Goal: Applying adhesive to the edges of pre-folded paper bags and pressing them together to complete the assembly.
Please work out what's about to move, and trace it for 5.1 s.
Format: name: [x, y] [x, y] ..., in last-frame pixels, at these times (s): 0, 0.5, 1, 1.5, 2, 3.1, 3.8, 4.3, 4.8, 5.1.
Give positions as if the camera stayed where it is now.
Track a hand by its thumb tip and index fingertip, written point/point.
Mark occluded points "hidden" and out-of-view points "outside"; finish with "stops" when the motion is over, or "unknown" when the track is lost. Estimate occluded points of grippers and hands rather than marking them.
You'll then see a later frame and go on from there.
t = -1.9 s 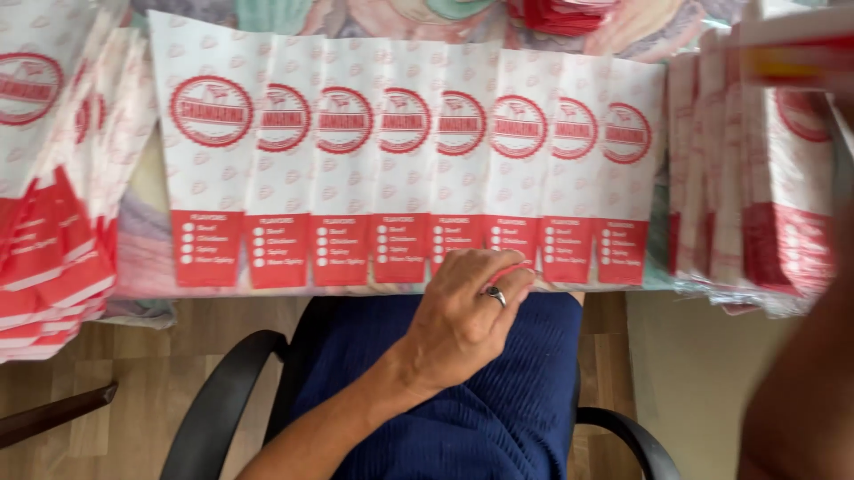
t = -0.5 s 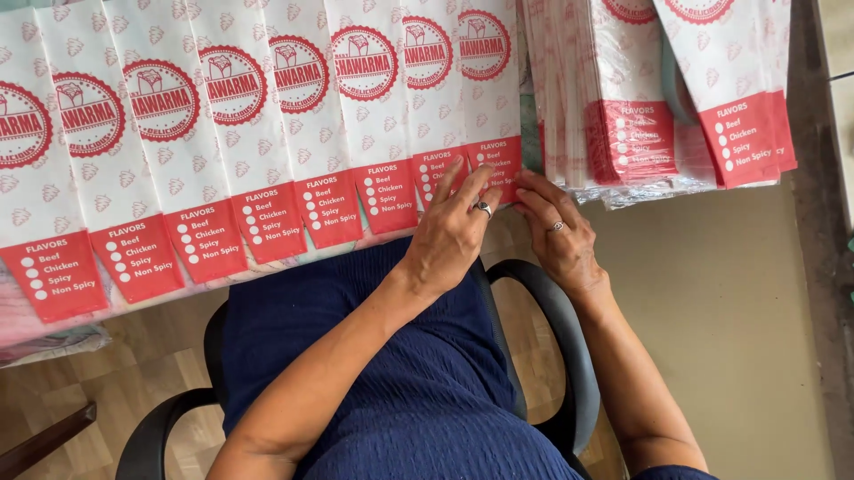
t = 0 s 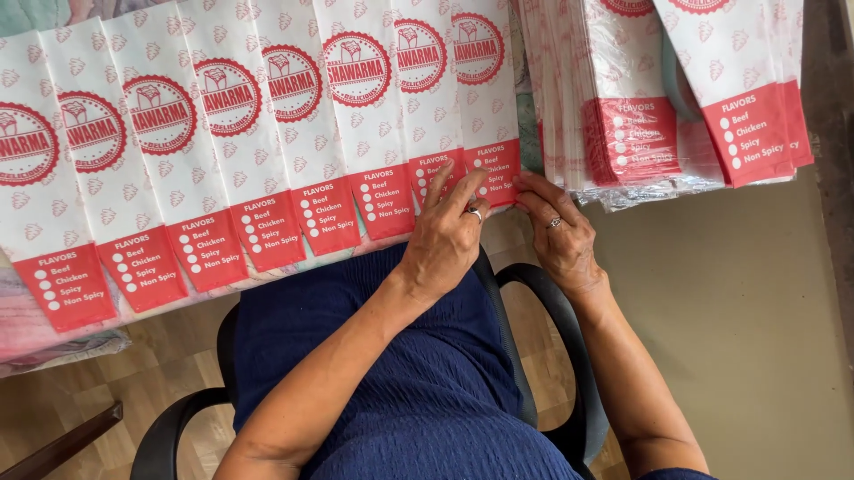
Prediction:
left hand: [486, 206]/[484, 205] [474, 198]/[475, 207] [474, 218]/[474, 204] [483, 197]/[477, 189] [478, 206]/[489, 187] [435, 215]/[426, 219] [425, 217]/[421, 205] [429, 221]/[424, 201] [424, 229]/[434, 212] [382, 239]/[380, 221]
right hand: [518, 198]/[514, 195] [512, 180]/[510, 183] [516, 177]/[508, 178] [519, 182]/[508, 175] [530, 183]/[514, 171] [461, 205]/[464, 206] [456, 194]/[460, 192] [440, 201]/[457, 189] [471, 196]/[459, 193] [404, 232]/[400, 218]

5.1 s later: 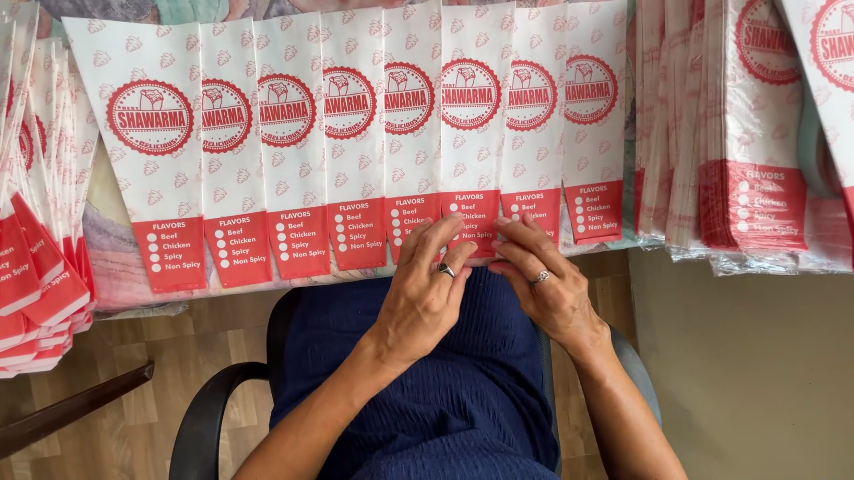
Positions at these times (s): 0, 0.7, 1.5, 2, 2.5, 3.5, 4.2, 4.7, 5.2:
left hand: [467, 261]/[470, 244] [462, 258]/[457, 246] [457, 252]/[455, 245] [474, 250]/[462, 237] [451, 257]/[463, 241] [405, 270]/[401, 258] [400, 258]/[397, 264] [398, 251]/[391, 250] [387, 254]/[393, 247]
right hand: [491, 259]/[492, 245] [492, 255]/[489, 256] [485, 240]/[498, 229] [489, 242]/[495, 229] [500, 239]/[496, 228] [428, 269]/[426, 263] [427, 256]/[434, 258] [432, 253]/[436, 252] [433, 248]/[433, 244]

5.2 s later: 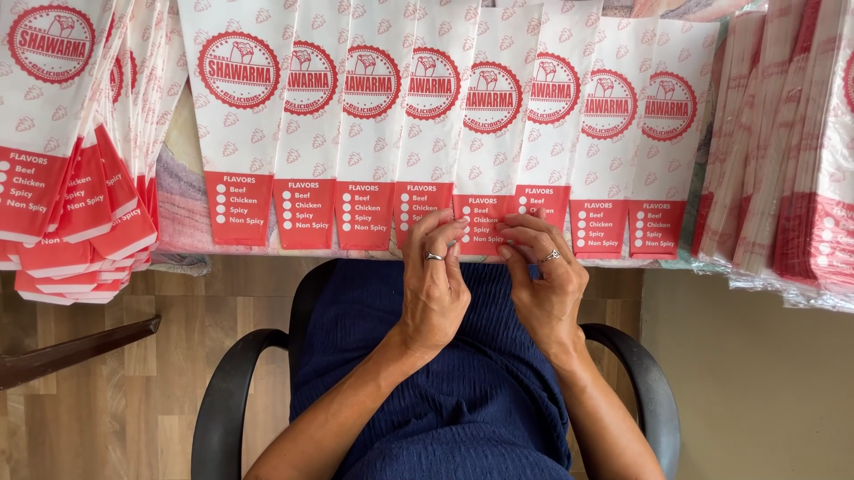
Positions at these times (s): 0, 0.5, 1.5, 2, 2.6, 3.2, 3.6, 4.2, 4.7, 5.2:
red and white shawarma bag: [430, 125] [430, 125] [442, 137] [437, 138] [431, 140] [425, 141] [412, 143] [410, 150] stops
red and white shawarma bag: [368, 125] [368, 125] [368, 125] [368, 125] [368, 125] [368, 125] [368, 126] [388, 130] [401, 134] [400, 135]
left hand: [455, 240]/[463, 233] [457, 252]/[470, 244] [426, 257]/[428, 252] [424, 245]/[417, 251] [427, 241]/[415, 240] [434, 244]/[416, 229] [399, 238]/[371, 206] [390, 258]/[384, 236] [375, 255]/[384, 251] [380, 242]/[370, 254]
right hand: [502, 240]/[504, 236] [500, 245]/[497, 232] [458, 260]/[458, 257] [450, 249]/[458, 252] [455, 247]/[457, 243] [455, 246]/[454, 238] [456, 249]/[440, 240] [417, 252]/[406, 244] [414, 255]/[414, 253] [408, 242]/[416, 248]

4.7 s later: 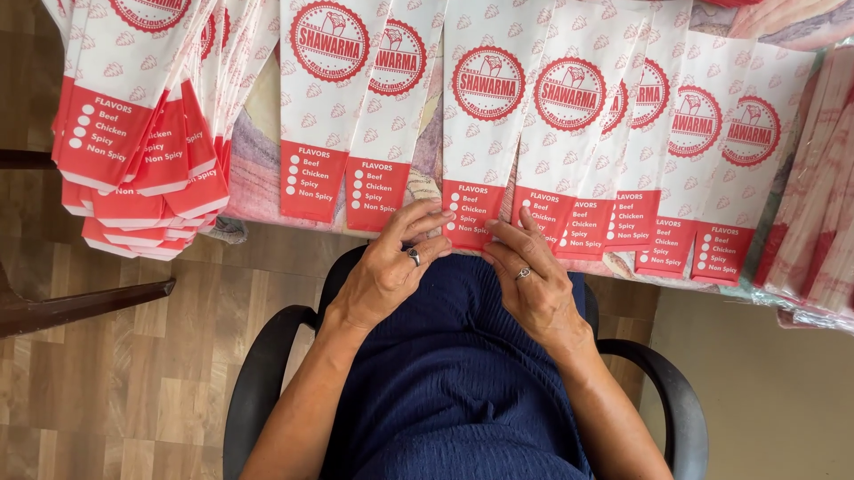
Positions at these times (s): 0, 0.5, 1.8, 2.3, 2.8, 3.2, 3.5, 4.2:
red and white shawarma bag: [482, 125] [481, 126] [483, 130] [511, 135] [530, 132] [548, 135] stops
red and white shawarma bag: [390, 104] [390, 104] [390, 104] [390, 104] [393, 109] [434, 117] [437, 119] [446, 120]
left hand: [447, 244]/[457, 241] [453, 232]/[441, 243] [451, 230]/[453, 216] [442, 234]/[456, 226] [424, 206]/[413, 167] [445, 244]/[434, 200] [414, 244]/[419, 226] [408, 232]/[408, 235]
right hand: [486, 249]/[486, 247] [482, 235]/[490, 241] [495, 239]/[493, 230] [500, 240]/[493, 226] [521, 229]/[512, 206] [474, 247]/[467, 231] [444, 248]/[445, 235] [442, 239]/[449, 243]

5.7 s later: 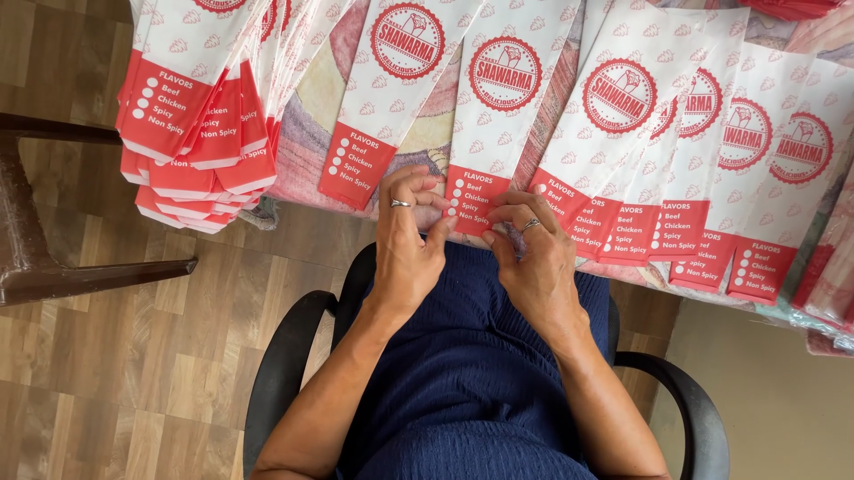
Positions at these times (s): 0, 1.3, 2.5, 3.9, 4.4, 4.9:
red and white shawarma bag: [494, 115] [557, 125] [557, 125] [557, 125] [557, 125] hidden
red and white shawarma bag: [390, 88] [437, 105] [433, 105] [463, 106] [482, 105] hidden
left hand: [455, 213]/[434, 186] [411, 225]/[422, 211] [412, 209]/[400, 201] [400, 203]/[392, 177] [479, 165]/[439, 93] [585, 153]/[525, 90]
right hand: [489, 230]/[491, 220] [441, 232]/[443, 221] [439, 219]/[449, 224] [444, 224]/[454, 210] [683, 209]/[790, 168] [655, 211]/[720, 182]

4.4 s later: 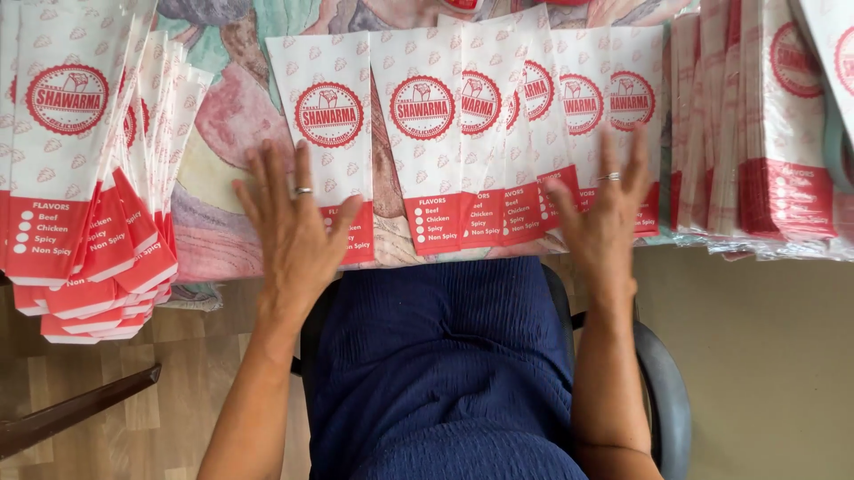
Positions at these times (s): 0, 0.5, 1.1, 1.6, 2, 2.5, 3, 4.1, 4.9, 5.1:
bunch of shawarma bags: hidden [468, 134] [475, 146] [423, 100] [410, 114] [406, 109] [423, 124] [467, 201] stops
left hand: [362, 195]/[303, 144] [441, 159]/[379, 120] [446, 162]/[421, 142] [424, 149]/[398, 117] [403, 156]/[384, 136] [396, 147]/[386, 150] [438, 154]/[422, 135] [421, 200]/[395, 131] [428, 195]/[401, 133] [428, 200]/[401, 134]
right hand: [545, 179]/[604, 123] [525, 187]/[566, 148] [478, 186]/[510, 101] [471, 117]/[521, 157] [517, 151]/[483, 101] [535, 168]/[527, 149] [481, 209]/[541, 148] [596, 213]/[606, 179] [597, 203]/[602, 198] [594, 202]/[593, 200]

